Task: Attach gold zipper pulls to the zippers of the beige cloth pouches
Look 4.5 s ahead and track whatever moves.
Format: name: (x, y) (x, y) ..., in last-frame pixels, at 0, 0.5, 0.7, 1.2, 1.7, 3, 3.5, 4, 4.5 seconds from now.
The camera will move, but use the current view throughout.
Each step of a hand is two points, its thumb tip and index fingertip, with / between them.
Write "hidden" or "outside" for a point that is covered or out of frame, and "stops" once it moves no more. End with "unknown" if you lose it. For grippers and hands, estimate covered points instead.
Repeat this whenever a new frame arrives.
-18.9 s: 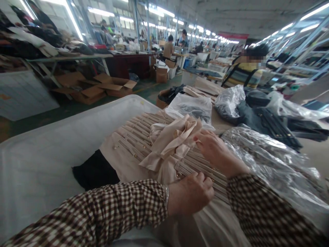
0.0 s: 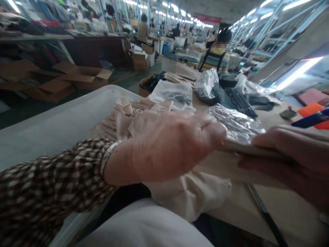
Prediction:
beige cloth zipper pouch: (226, 161) (193, 190) (190, 188) (177, 184) stops
beige cloth zipper pouch: (149, 134) (149, 134) (149, 134) (154, 135) (154, 137) (182, 134) (191, 144) (188, 139) (190, 142)
left hand: (208, 144)/(211, 142) (187, 158)/(184, 160) (184, 156)/(184, 159) (155, 139)/(156, 141) (142, 132)/(141, 135) (185, 119)/(187, 121) (189, 125)/(185, 130) (192, 123)/(195, 122) (199, 125)/(203, 124)

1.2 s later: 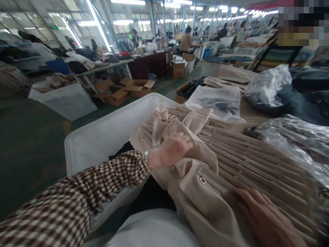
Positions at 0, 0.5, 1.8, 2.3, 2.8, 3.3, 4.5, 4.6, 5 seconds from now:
beige cloth zipper pouch: (188, 144) (187, 146) (224, 151) (237, 167) (232, 159) (236, 165) hidden outside outside
left hand: (188, 150)/(189, 151) (175, 139)/(174, 142) (232, 133)/(235, 136) (237, 141)/(228, 147) (241, 139)/(247, 139) (255, 144)/(262, 145) unknown
right hand: (249, 206)/(231, 194) (248, 200)/(233, 194) (255, 120)/(251, 124) (248, 139)/(249, 138) (250, 138)/(246, 140) (259, 131)/(255, 139) unknown

